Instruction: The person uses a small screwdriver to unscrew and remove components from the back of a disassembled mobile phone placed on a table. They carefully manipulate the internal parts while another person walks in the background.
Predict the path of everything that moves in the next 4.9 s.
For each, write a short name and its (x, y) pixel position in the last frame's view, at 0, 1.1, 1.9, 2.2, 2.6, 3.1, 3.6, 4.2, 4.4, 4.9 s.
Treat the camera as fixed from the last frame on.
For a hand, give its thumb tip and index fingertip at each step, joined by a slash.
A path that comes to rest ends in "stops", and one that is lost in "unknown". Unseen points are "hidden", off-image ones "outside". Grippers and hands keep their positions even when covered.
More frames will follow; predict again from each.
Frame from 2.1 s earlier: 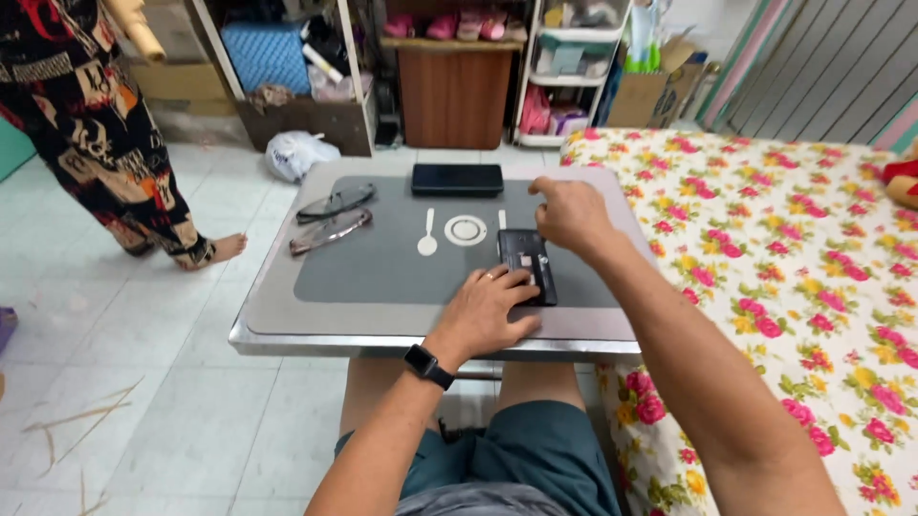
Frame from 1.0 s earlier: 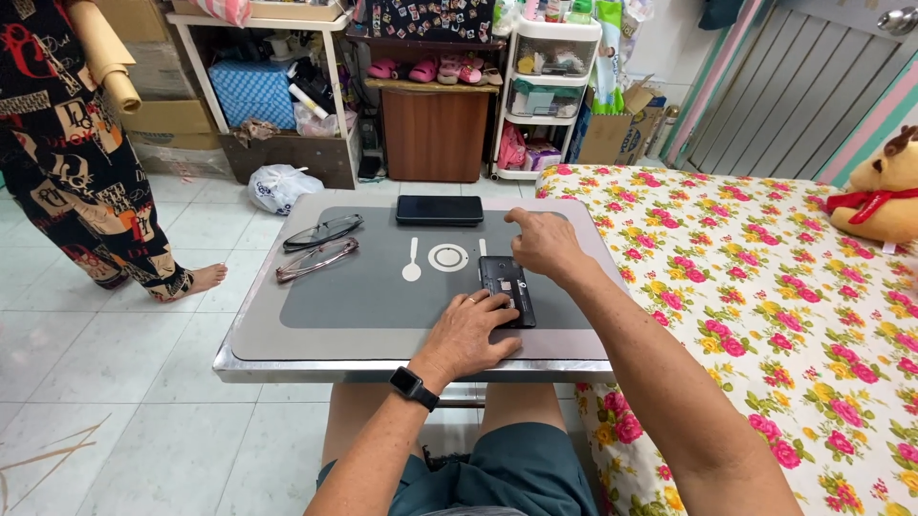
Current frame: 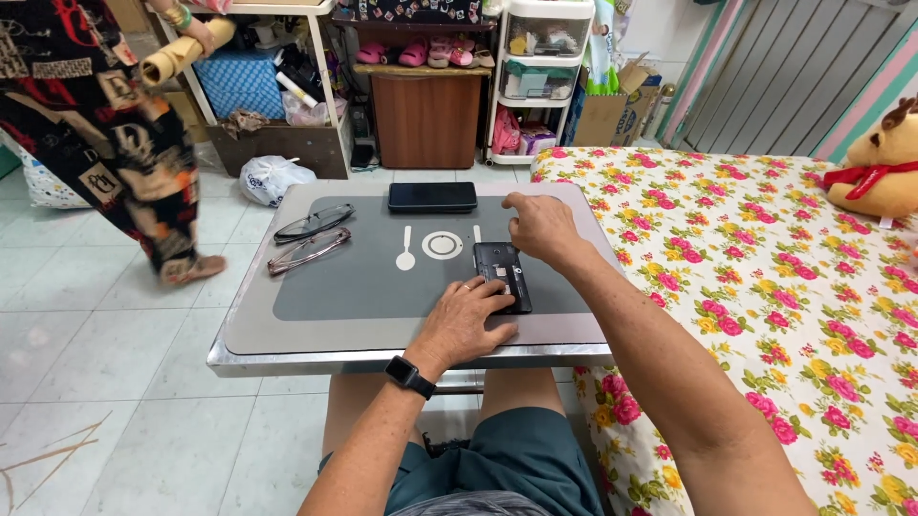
left hand: (516, 327)/(516, 303) (519, 326)/(517, 303) (519, 326)/(516, 303) (518, 327)/(516, 303) (518, 326)/(516, 304) (539, 331)/(541, 330) (493, 306)/(500, 302) (544, 341)/(554, 338) (509, 316)/(517, 305) (506, 336)/(510, 318)

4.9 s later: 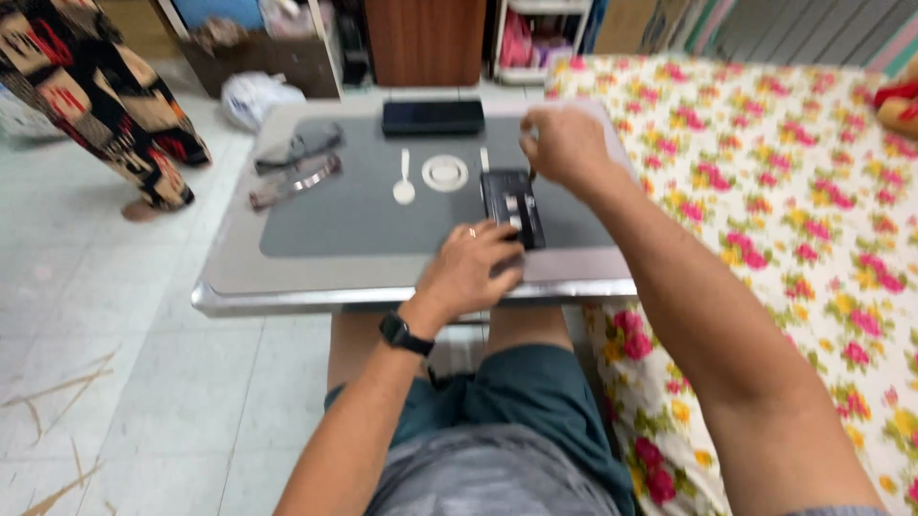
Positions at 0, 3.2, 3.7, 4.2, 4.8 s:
small gold precision screwdriver: (532, 171) (520, 130) (521, 131) (478, 138) (482, 136)
left hand: (516, 272)/(521, 252) (511, 257)/(504, 227) (511, 257)/(502, 227) (505, 244)/(498, 224) (500, 239)/(495, 228)
right hand: (529, 139)/(523, 127) (542, 122)/(552, 118) (531, 125)/(541, 124) (489, 130)/(498, 128) (478, 132)/(488, 135)

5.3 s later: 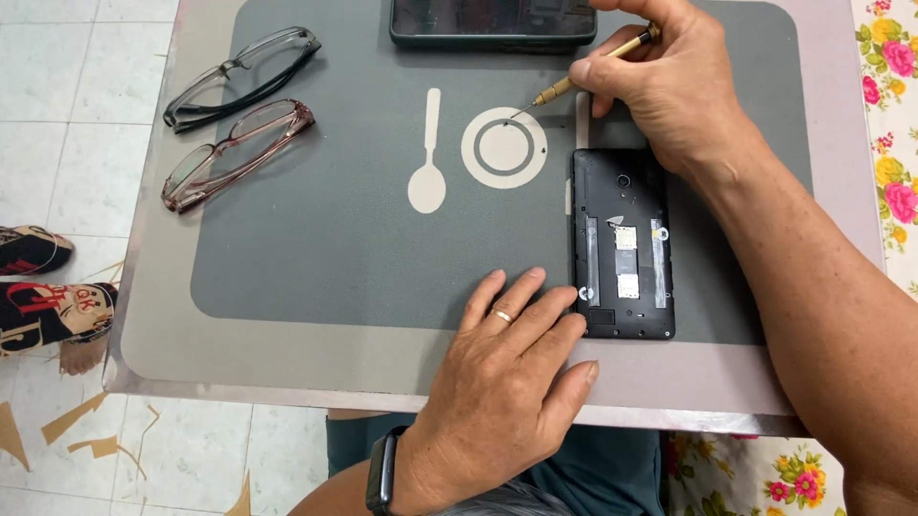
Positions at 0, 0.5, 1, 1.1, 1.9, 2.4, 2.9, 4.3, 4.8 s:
small gold precision screwdriver: (588, 69) (596, 68) (687, 167) (677, 176) (646, 202) (635, 213) (632, 214) (685, 232) (687, 231)
right hand: (576, 73)/(587, 10) (584, 72)/(595, 9) (661, 165)/(659, 101) (663, 174)/(649, 115) (631, 203)/(605, 163) (636, 216)/(596, 174) (635, 215)/(593, 173) (667, 238)/(699, 212) (671, 233)/(694, 214)

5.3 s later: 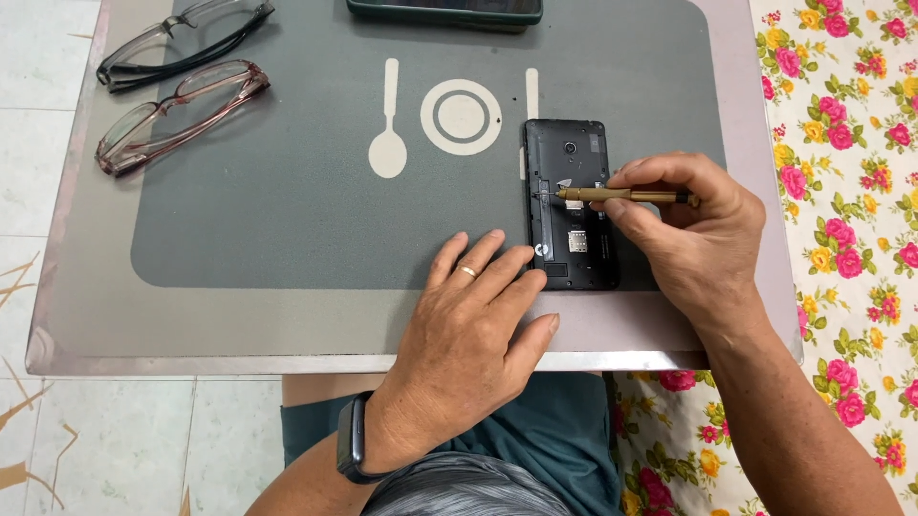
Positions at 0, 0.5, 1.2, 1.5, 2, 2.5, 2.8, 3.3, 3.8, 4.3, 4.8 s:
small gold precision screwdriver: (620, 195) (624, 192) (625, 196) (618, 198) (608, 190) (631, 173) (628, 172) (623, 174) (623, 178) (605, 177) (562, 159)
right hand: (610, 199)/(626, 180) (615, 196)/(631, 176) (621, 199)/(635, 173) (615, 200)/(622, 183) (612, 194)/(600, 158) (623, 167)/(650, 120) (619, 165)/(645, 120) (616, 166)/(636, 125) (619, 167)/(637, 127) (609, 172)/(596, 125) (546, 142)/(534, 109)

